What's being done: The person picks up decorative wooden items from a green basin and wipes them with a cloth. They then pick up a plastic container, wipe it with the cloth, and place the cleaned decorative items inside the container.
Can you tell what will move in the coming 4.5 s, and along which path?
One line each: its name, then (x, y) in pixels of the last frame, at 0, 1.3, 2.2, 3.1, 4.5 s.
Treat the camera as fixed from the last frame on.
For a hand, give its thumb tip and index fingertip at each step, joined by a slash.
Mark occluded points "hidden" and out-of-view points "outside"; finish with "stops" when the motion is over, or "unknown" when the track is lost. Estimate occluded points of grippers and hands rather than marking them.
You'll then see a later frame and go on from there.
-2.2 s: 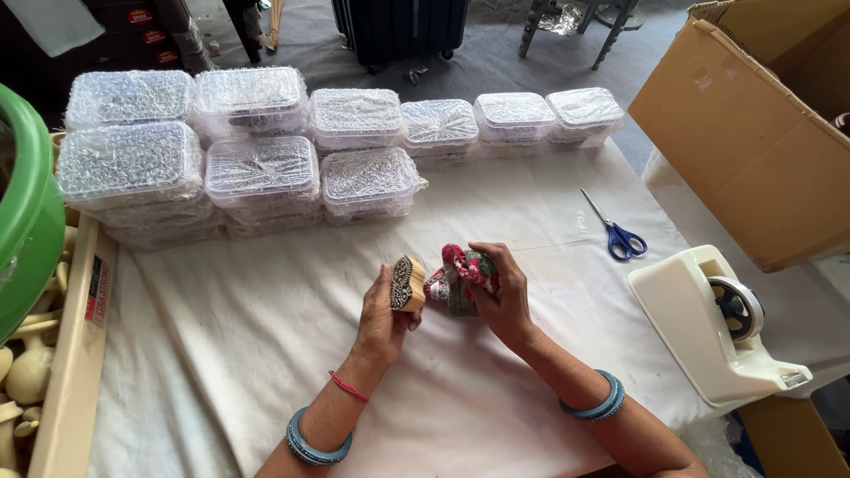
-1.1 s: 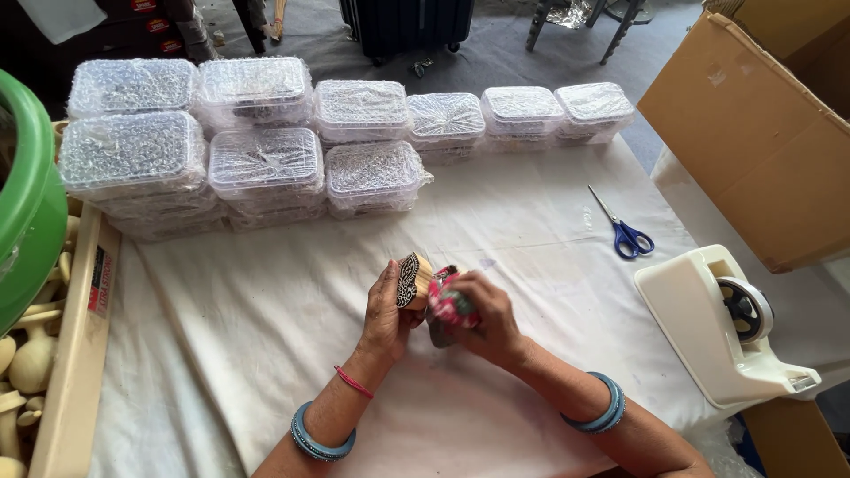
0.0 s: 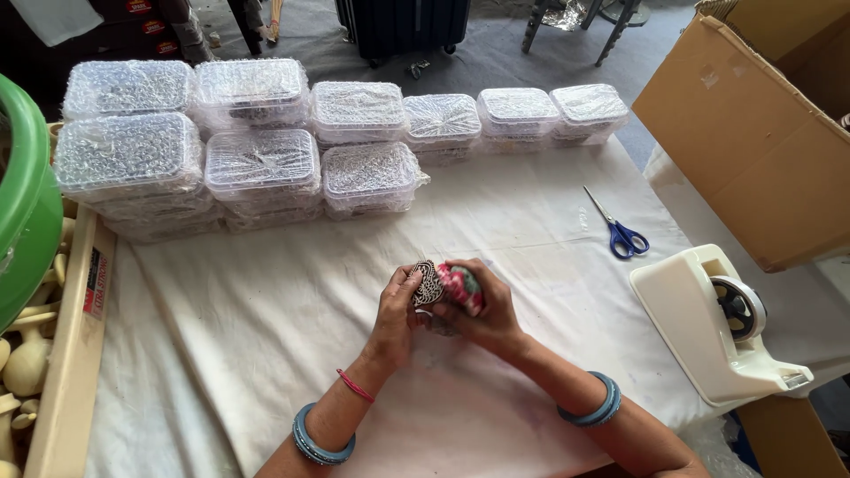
red floral cloth: (458, 289) (457, 289) (456, 356) (467, 387) (483, 279)
dark ornate carved wooden block: (425, 283) (434, 279) (436, 280) (388, 276) (387, 288)
left hand: (412, 271)/(428, 267) (448, 301)/(428, 253) (443, 305)/(428, 255) (455, 402)/(456, 373) outside
right hand: (434, 308)/(451, 263) (445, 293)/(457, 260) (436, 309)/(442, 266) (392, 308)/(383, 263) (500, 273)/(491, 247)

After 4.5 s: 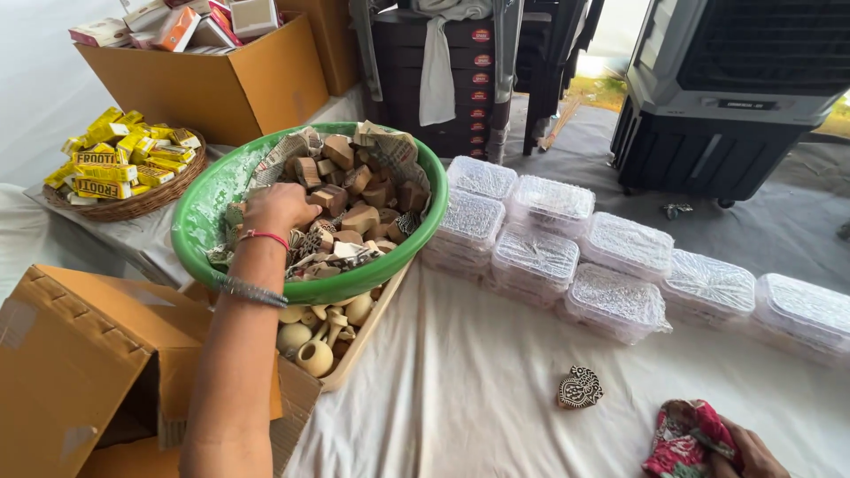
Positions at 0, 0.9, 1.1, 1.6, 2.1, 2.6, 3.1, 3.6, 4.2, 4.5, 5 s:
red floral cloth: (688, 441) (684, 445) (683, 446) (692, 439) (693, 437) (688, 437) (694, 432) (688, 433) (684, 439) (735, 441) (668, 434)
light paisley carved wooden block: hidden hidden hidden hidden hidden hidden hidden (372, 132) (571, 330) (641, 413) (636, 413)
left hand: (321, 211)/(295, 205) (341, 236)/(323, 223) (333, 228)/(319, 219) (400, 187)/(394, 171) (403, 192)/(404, 177) (347, 188)/(344, 178) (376, 175)/(362, 164) (380, 131)/(370, 134) (556, 300)/(580, 308) (629, 388)/(659, 414) (625, 379)/(657, 406)
right hand: (715, 447)/(714, 412) (711, 452)/(715, 413) (706, 450)/(712, 413) (713, 448)/(716, 414) (713, 450)/(716, 413) (710, 446)/(713, 410) (710, 443)/(716, 409) (697, 436)/(710, 397) (678, 427)/(681, 403) (733, 420)/(757, 403) (663, 432)/(681, 407)

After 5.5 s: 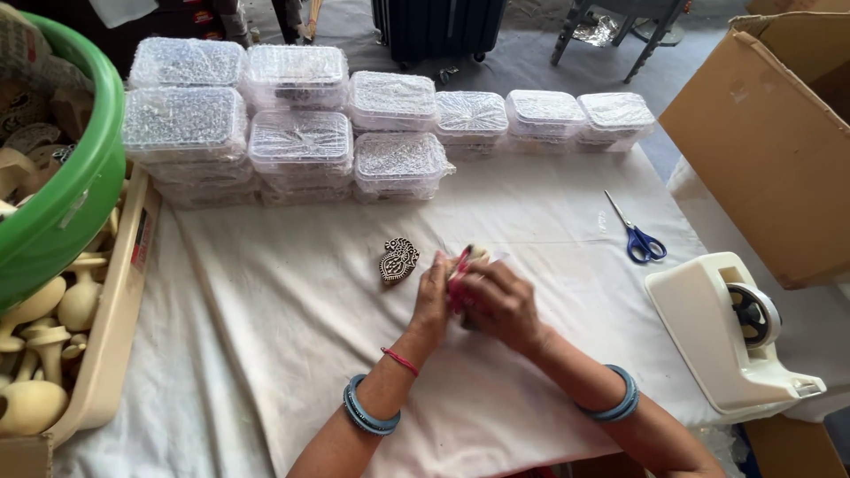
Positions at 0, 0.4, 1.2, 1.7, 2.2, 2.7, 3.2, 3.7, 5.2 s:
red floral cloth: (464, 283) (465, 282) (482, 275) (474, 279) (477, 280) (501, 265) (495, 274) stops
light paisley carved wooden block: (453, 276) (455, 278) (455, 278) (455, 277) (458, 282) (461, 277) (469, 281) (464, 282) (468, 287)
left hand: (438, 251)/(469, 264) (442, 254)/(476, 268) (437, 253)/(466, 263) (436, 253)/(469, 260) (442, 269)/(466, 289) (441, 253)/(472, 262) (460, 257)/(477, 269) (451, 255)/(473, 264) (460, 262)/(467, 274)
right hand: (461, 289)/(465, 270) (467, 286)/(469, 268) (476, 278)/(477, 254) (478, 281)/(478, 255) (472, 284)/(471, 260) (493, 258)/(497, 233) (486, 266)/(483, 248) (482, 274)/(480, 250) (483, 277)/(479, 251)

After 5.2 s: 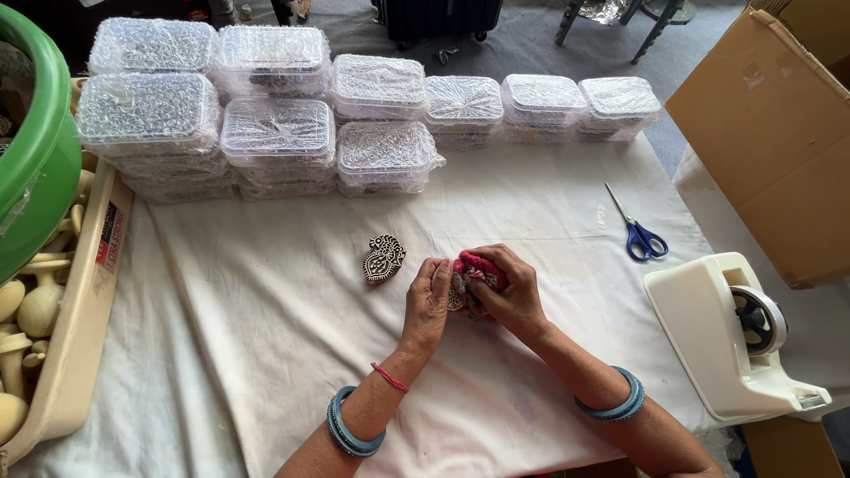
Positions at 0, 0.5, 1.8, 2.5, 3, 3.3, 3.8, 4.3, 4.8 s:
red floral cloth: (478, 279) (475, 281) (462, 293) (476, 280) (484, 279) (482, 274) (465, 275) (475, 276) (477, 288)
light paisley carved wooden block: (456, 291) (450, 288) (434, 276) (438, 284) (462, 295) (453, 276) (434, 274) (447, 277) (449, 277)
left hand: (447, 264)/(456, 276) (433, 258)/(453, 266) (410, 253)/(439, 260) (421, 252)/(437, 265) (447, 264)/(462, 265) (437, 263)/(463, 273) (404, 255)/(444, 263) (423, 258)/(455, 254) (435, 265)/(447, 256)
right hand: (471, 281)/(468, 253) (467, 280)/(466, 254) (459, 308)/(454, 282) (467, 272)/(469, 251) (466, 276)/(470, 258) (471, 274)/(476, 246) (464, 290)/(459, 269) (477, 289)/(469, 258) (469, 297)/(471, 271)

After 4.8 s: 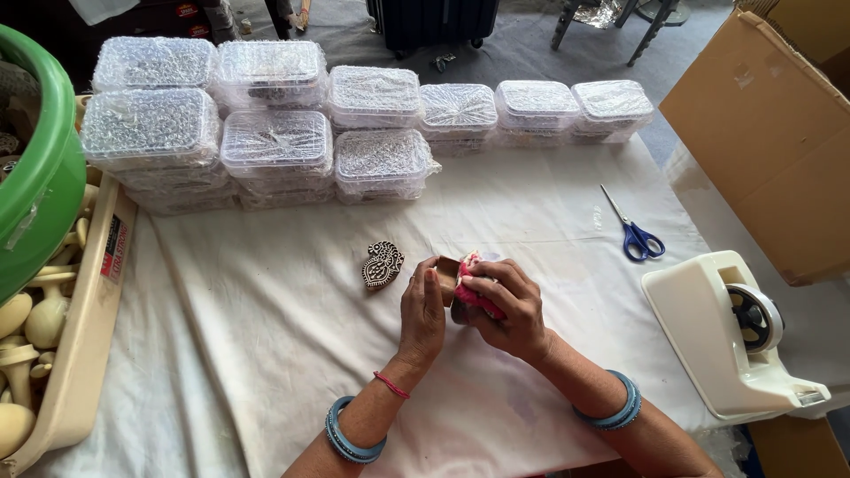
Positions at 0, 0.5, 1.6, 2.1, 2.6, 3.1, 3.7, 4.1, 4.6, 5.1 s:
light paisley carved wooden block: (446, 281) (447, 279) (429, 284) (454, 286) (448, 294) (439, 280) (443, 286) (440, 285) (435, 281) (461, 298)
left hand: (431, 270)/(444, 261) (436, 272)/(442, 263) (390, 261)/(436, 269) (459, 278)/(462, 270) (441, 271)/(463, 285) (421, 262)/(450, 263) (438, 266)/(447, 270) (432, 265)/(437, 265) (428, 264)/(438, 263) (453, 276)/(470, 268)
right hand: (466, 301)/(467, 275) (462, 322)/(446, 281) (468, 298)/(461, 263) (472, 279)/(471, 257) (455, 319)/(452, 267) (446, 322)/(447, 285) (445, 314)/(451, 278) (448, 312)/(450, 280) (448, 311)/(447, 277) (473, 273)/(474, 255)

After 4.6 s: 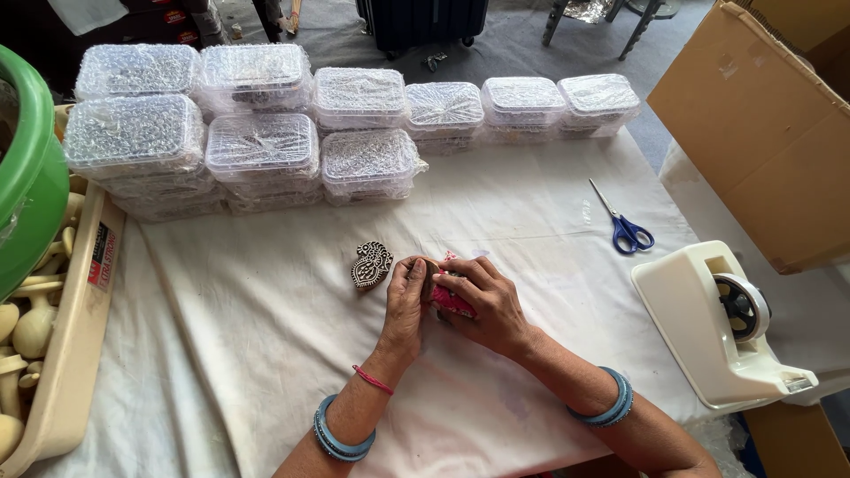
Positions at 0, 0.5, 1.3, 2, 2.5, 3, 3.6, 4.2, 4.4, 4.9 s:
red floral cloth: (452, 296) (474, 281) (461, 297) (442, 300) (450, 298) stops
light paisley carved wooden block: (426, 279) (452, 295) (438, 283) (420, 288) (429, 288) stops
left hand: (418, 263)/(428, 262) (443, 273)/(460, 265) (434, 266)/(443, 255) (395, 261)/(423, 254) (404, 261)/(432, 256) (415, 265)/(424, 257) (410, 260)/(433, 257) (404, 264)/(431, 267) stops
right hand: (439, 308)/(436, 274) (462, 269)/(463, 251) (445, 301)/(443, 276) (437, 320)/(427, 298) (443, 305)/(436, 290) (450, 307)/(441, 283) (448, 287)/(449, 266) (444, 291)/(445, 268) (444, 289)/(448, 262) (444, 291)/(444, 269)

